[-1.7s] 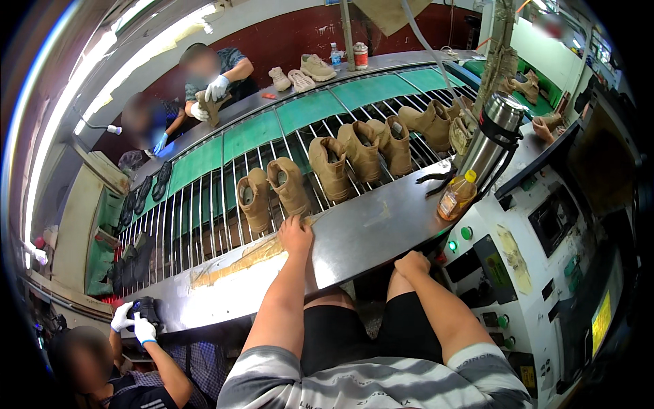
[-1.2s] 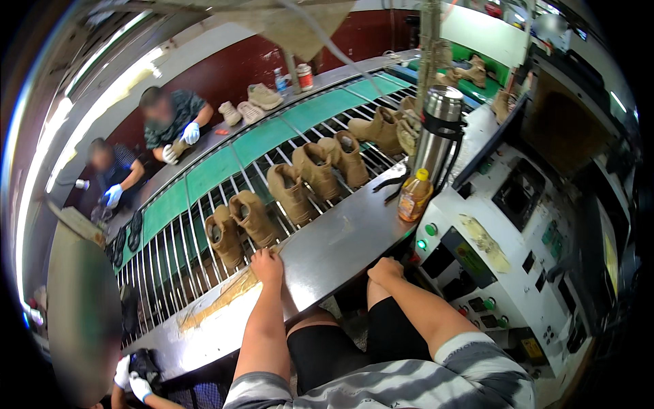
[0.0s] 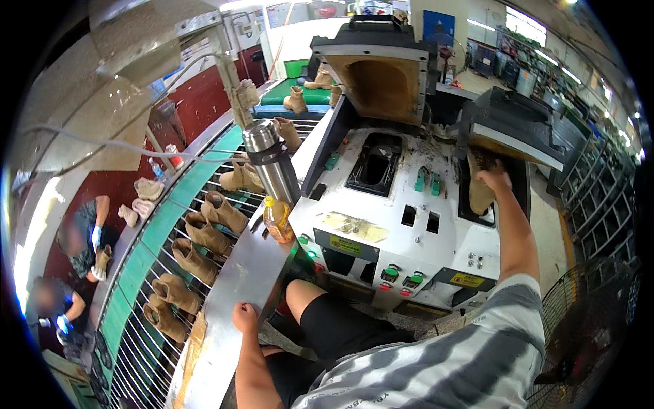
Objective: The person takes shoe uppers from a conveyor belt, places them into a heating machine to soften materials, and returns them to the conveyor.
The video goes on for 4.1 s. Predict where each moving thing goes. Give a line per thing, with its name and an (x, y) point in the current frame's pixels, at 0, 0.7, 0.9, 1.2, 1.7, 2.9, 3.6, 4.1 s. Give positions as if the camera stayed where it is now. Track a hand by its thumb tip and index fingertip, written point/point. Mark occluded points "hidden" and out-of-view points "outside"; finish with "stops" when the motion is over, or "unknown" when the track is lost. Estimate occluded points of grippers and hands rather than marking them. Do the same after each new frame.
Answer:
tan suede boot: (480, 186) (489, 210) (419, 212) (216, 313) (150, 341) (162, 328) stops
black sneaker: hidden hidden hidden hidden hidden (152, 360) (169, 382) (258, 348)
left hand: (246, 305)/(246, 306) (256, 308)/(257, 305) (301, 306)/(296, 289) (218, 365)/(212, 332) (155, 348)/(149, 347) (150, 353)/(155, 370) (174, 404)/(171, 383) (233, 374)/(254, 348)
right hand: (479, 179)/(497, 160) (462, 234)/(493, 223) (404, 264)/(421, 230) (289, 345)/(262, 313) (359, 228)/(362, 228) (224, 340)/(230, 338) (223, 343)/(230, 341) (276, 277)/(258, 286)

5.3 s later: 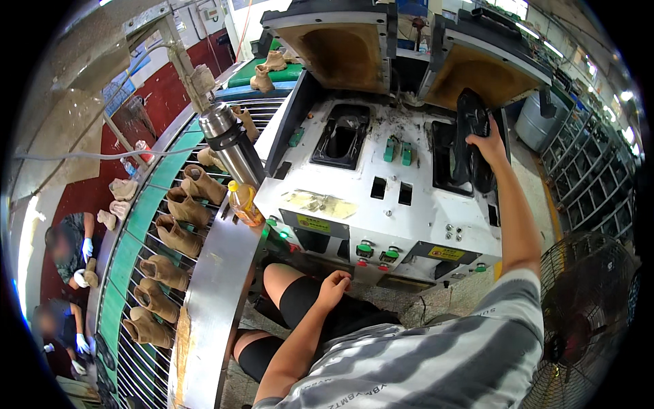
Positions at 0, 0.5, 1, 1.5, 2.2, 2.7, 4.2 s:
black sneaker: (471, 140) (455, 150) (452, 156) stops
left hand: (348, 279)/(350, 278) (342, 278)/(344, 275) (388, 261)/(391, 261) (243, 272)/(246, 275) (209, 309)/(213, 317) (207, 310)/(210, 316) (147, 364)/(160, 376)
right hand: (471, 141)/(489, 118) (450, 147)/(467, 137) (484, 263)/(483, 273) (309, 191)/(310, 188) (364, 120)/(366, 118) (327, 125)/(327, 122) (209, 331)/(200, 319)

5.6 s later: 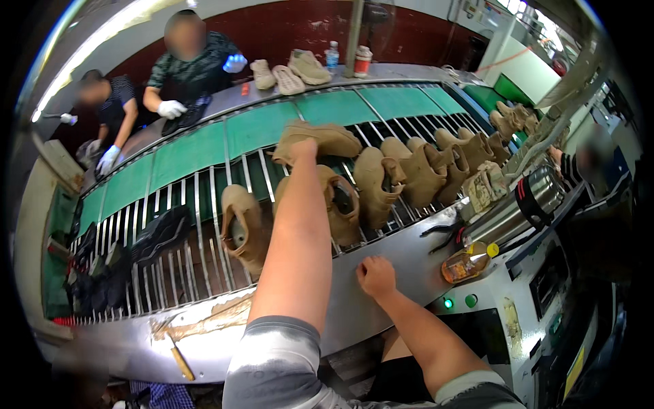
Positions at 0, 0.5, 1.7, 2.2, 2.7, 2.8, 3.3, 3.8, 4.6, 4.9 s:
tan suede boot: (317, 141) (313, 136) (377, 408) (407, 386) (457, 367) (470, 363) (559, 304) (553, 272) (557, 269) (559, 270)
left hand: (306, 142)/(300, 148) (302, 136)/(302, 141) outside/(307, 397) (368, 398)/(373, 378) (437, 382)/(445, 364) (450, 380)/(457, 362) (365, 318)/(368, 317) (332, 310)/(335, 310) (334, 305)/(336, 308) (343, 298)/(342, 294)
right hand: (363, 266)/(368, 267) (361, 266)/(365, 268) outside/(385, 378) outside/(442, 397) (459, 407)/(498, 352) (471, 398)/(509, 344) (575, 308)/(581, 298) (571, 258)/(582, 271) (544, 277)/(562, 264) (545, 291)/(561, 278)

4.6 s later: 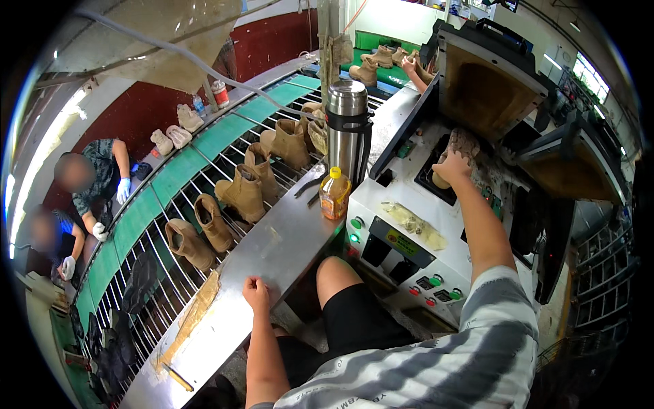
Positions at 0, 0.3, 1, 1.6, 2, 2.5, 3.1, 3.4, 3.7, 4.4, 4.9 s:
black sneaker: (527, 223) (527, 223) (532, 219) (533, 258) (308, 253) (184, 313) (167, 269) (174, 266) stops
black sneaker: (141, 282) (141, 282) (141, 282) (141, 282) (141, 282) (141, 282) (141, 282) (141, 282) (144, 269) (152, 348) (289, 324)
left hand: (257, 279)/(260, 280) (263, 271)/(263, 269) (316, 267)/(323, 263) (329, 310)/(330, 305) (276, 320)/(276, 292) (181, 329)/(171, 325) (167, 278)/(157, 281) (159, 285)/(151, 279) (153, 281)/(146, 266) (147, 362)/(151, 358) (259, 361)/(282, 327)
right hand: (435, 169)/(452, 148) (441, 179)/(454, 159) (524, 220)/(541, 214) (518, 262)/(530, 257) (328, 290)/(324, 265) (236, 310)/(230, 302) (234, 301)/(231, 298) (234, 302)/(232, 298) (234, 304)/(231, 301) (233, 303)/(231, 300) (314, 316)/(290, 310)

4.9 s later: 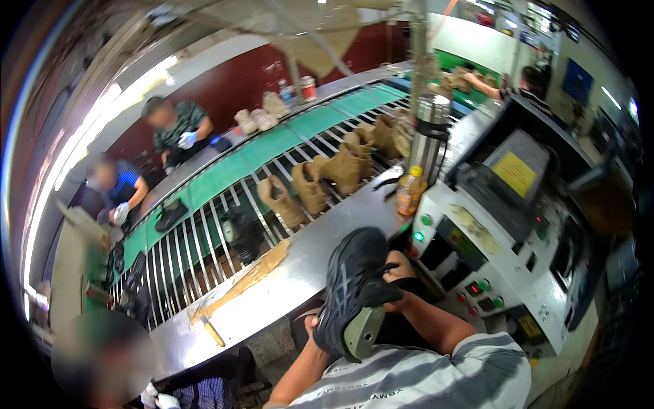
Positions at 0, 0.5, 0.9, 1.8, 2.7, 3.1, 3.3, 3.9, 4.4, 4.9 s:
black sneaker: (242, 234) (242, 234) (242, 234) (242, 234) (242, 234) (242, 234) (242, 234) (244, 218) (240, 233) (247, 230)
black sneaker: (355, 291) (555, 300) (586, 249) (572, 250) hidden hidden hidden hidden hidden hidden
left hand: (315, 322)/(345, 296) (431, 311)/(432, 312) (425, 304)/(427, 305) (484, 314)/(483, 313) (302, 275)/(301, 278) (293, 269)/(287, 267) (269, 256)/(248, 258) (239, 223)/(226, 223) (246, 240)/(232, 245) (294, 253)/(289, 253)
right hand: (379, 288)/(358, 280) (558, 308)/(557, 291) (587, 242)/(603, 239) (531, 357)/(528, 362) (506, 285)/(515, 270) (510, 282)/(516, 266) (515, 282)/(520, 268) (526, 279)/(529, 267) (526, 279)/(530, 268) (513, 279)/(521, 267)

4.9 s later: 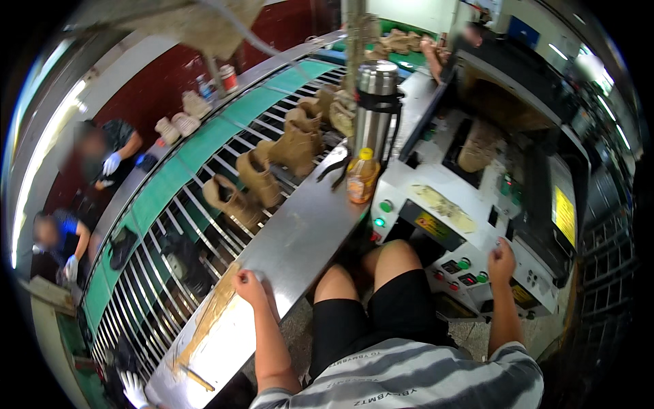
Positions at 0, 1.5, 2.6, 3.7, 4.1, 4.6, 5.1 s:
tan suede boot: (479, 145) (440, 174) (209, 216) (219, 214) stops
black sneaker: hidden hidden hidden (548, 210) (562, 210) (528, 209) (197, 279)
left hand: (245, 272)/(240, 273) (396, 254)/(386, 221) (228, 223)/(205, 222) (305, 243)/(305, 241) (314, 242)/(313, 240) (402, 265)/(394, 248) (200, 315)/(201, 299)
right hand: (492, 251)/(499, 237) (479, 187)/(461, 162) (441, 318)/(441, 317) (551, 214)/(564, 211) (556, 213)/(565, 218) (529, 226)/(525, 217) (383, 238)/(376, 222)

